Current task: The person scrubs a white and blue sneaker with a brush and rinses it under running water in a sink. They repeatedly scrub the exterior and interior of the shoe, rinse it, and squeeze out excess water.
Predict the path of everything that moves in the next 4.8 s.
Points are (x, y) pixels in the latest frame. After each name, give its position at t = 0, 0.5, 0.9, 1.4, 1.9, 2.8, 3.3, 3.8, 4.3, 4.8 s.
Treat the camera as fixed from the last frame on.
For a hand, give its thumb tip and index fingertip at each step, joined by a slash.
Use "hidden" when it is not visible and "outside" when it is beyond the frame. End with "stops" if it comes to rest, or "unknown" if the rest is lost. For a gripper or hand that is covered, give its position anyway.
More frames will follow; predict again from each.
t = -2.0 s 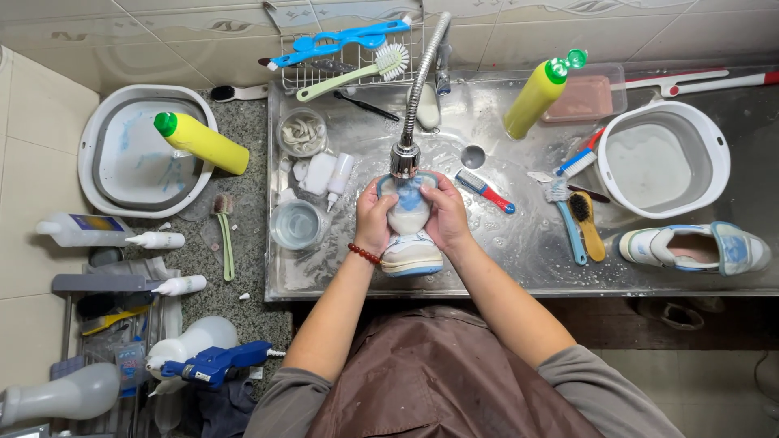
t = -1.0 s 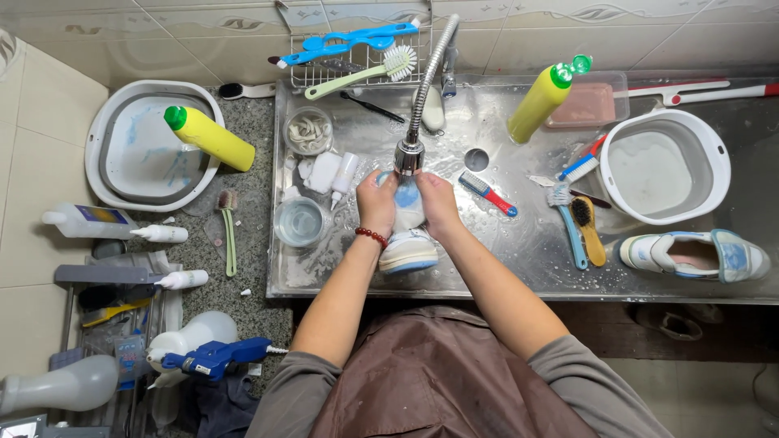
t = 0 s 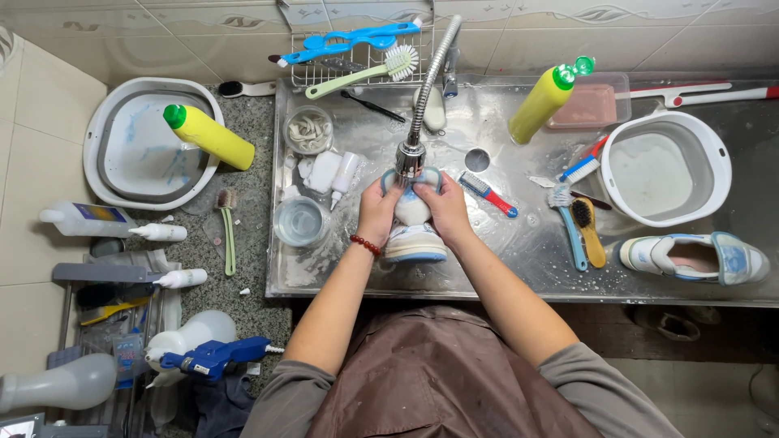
left hand: (401, 183)/(406, 180) (397, 176)/(405, 179) (414, 197)/(411, 181) (406, 206)/(407, 200) (395, 195)/(397, 193) (401, 174)/(412, 180) (392, 172)/(399, 170) (401, 154)/(406, 171) (390, 169)/(395, 162) (387, 163)/(395, 162)
right hand: (415, 188)/(416, 174) (413, 182)/(410, 179) (415, 173)/(412, 167) (419, 203)/(415, 193) (416, 190)/(410, 182) (422, 167)/(418, 174) (414, 169)/(411, 160) (398, 163)/(403, 167) (398, 142)/(400, 155) (400, 147)/(391, 166)

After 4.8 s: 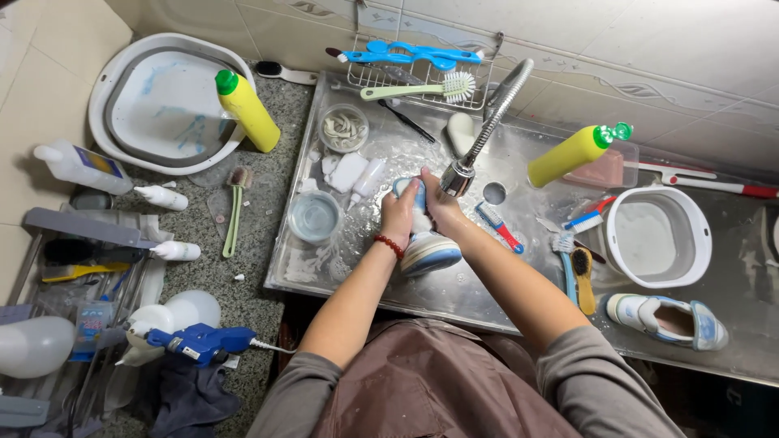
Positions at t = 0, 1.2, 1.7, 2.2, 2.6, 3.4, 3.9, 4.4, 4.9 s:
white and blue sneaker: (426, 237) (450, 230) (456, 231) (463, 241) (465, 246) (467, 253) (473, 243) (458, 243) (472, 241)
left hand: (417, 184)/(423, 184) (436, 228)/(435, 214) (434, 220)/(433, 192) (441, 203)/(450, 196) (428, 190)/(444, 187) (436, 187)/(440, 196) (424, 186)/(440, 186) (422, 206)/(425, 194) (469, 217)/(471, 211)
right hand: (428, 170)/(414, 186) (458, 260)/(486, 213) (464, 262)/(488, 213) (477, 266)/(498, 219) (476, 273)/(498, 227) (471, 282)/(496, 235) (494, 259)/(524, 221) (481, 266)/(496, 217) (507, 237)/(525, 203)

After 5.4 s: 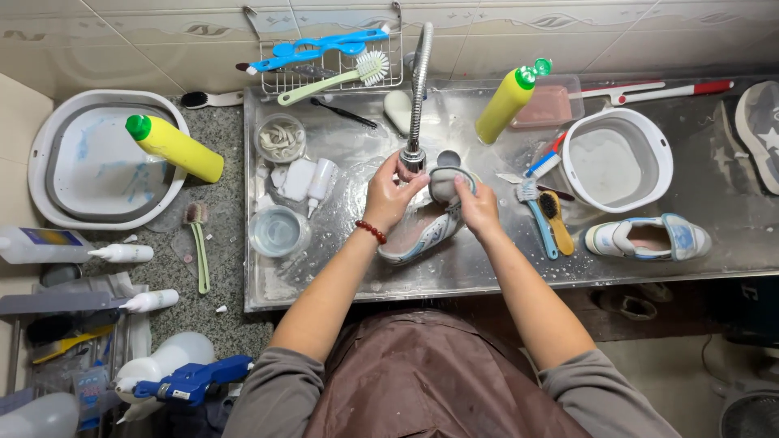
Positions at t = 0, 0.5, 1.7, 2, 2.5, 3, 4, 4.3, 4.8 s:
white and blue sneaker: (426, 224) (431, 230) (413, 234) (422, 231) (433, 225) (418, 220) (386, 167) (387, 158) (392, 161)
flexible chrome faucet: (413, 158) (462, 160) (461, 164) (461, 164) (441, 163) (416, 161) stops
left hand: (425, 186)/(410, 156) (460, 188)/(440, 149) (396, 225)/(388, 228) (406, 221)/(404, 222) (415, 212)/(414, 213) (400, 200)/(398, 203) (396, 202)/(364, 168) (400, 208)/(372, 163) (402, 212)/(375, 169)
right hand: (457, 178)/(454, 185) (471, 184)/(458, 187) (477, 160)/(459, 174) (486, 153)/(475, 167) (436, 173)/(449, 135) (409, 177)/(420, 158) (395, 207)/(394, 205) (392, 214)/(387, 205) (403, 206)/(402, 207)

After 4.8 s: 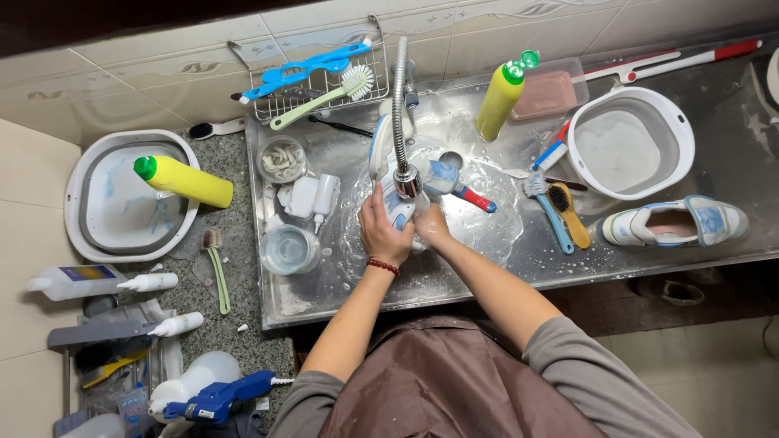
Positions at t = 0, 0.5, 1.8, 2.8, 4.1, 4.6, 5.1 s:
white and blue sneaker: (396, 170) (425, 214) (393, 253) (461, 210) (444, 154) (432, 151) (431, 152)
left hand: (407, 222)/(376, 183) (406, 227)/(395, 196) (370, 234)/(382, 239) (435, 219)/(430, 215) (413, 205)/(399, 173) (413, 205)/(393, 160) (412, 199)/(396, 161)
right hand: (413, 212)/(412, 213) (455, 161)/(473, 133) (436, 158)/(417, 176) (525, 112)/(506, 139) (431, 207)/(441, 201) (427, 194)/(422, 196) (414, 184)/(410, 178)

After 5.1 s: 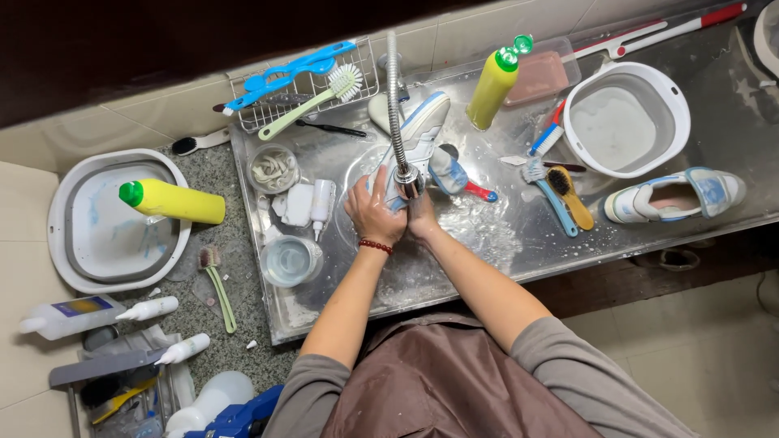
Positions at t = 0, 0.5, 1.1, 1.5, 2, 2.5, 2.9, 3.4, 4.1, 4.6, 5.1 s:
white and blue sneaker: (417, 152) (431, 161) (424, 156) (417, 148) (424, 157) (436, 184) (449, 201) (471, 208) stops
left hand: (403, 203)/(383, 166) (407, 208)/(398, 186) (398, 200)/(398, 179) (401, 204)/(395, 179) (396, 206)/(396, 180) (397, 209)/(396, 212) (423, 209)/(413, 208) (436, 210)/(432, 213) (447, 205)/(434, 218) (432, 207)/(436, 210) (439, 211)/(433, 210)
right hand: (403, 185)/(399, 179) (405, 195)/(387, 196) (404, 212)/(399, 215) (414, 194)/(427, 206) (430, 188)/(409, 209) (477, 147)/(478, 129) (482, 147)/(487, 147) (518, 151)/(530, 152) (500, 155)/(525, 156) (523, 150)/(531, 155) (502, 172)/(522, 163)

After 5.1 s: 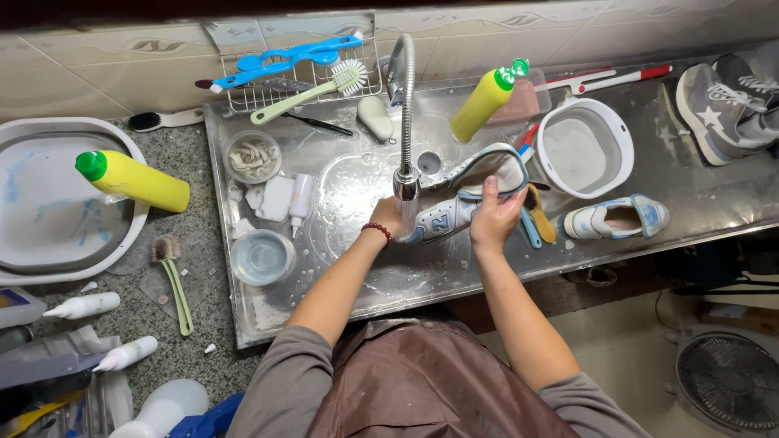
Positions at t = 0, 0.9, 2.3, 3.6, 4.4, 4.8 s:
white and blue sneaker: (453, 209) (466, 204) (399, 220) (388, 214) (376, 209) (372, 212)
left hand: (415, 214)/(408, 213) (419, 211)/(420, 212) (373, 215)/(393, 199) (353, 193)/(381, 181) (336, 186)/(356, 178) (332, 194)/(356, 181)
right hand: (491, 177)/(507, 170) (471, 228)/(508, 194) (439, 166)/(421, 164) (376, 228)/(370, 218) (355, 196)/(348, 190) (356, 202)/(347, 188)

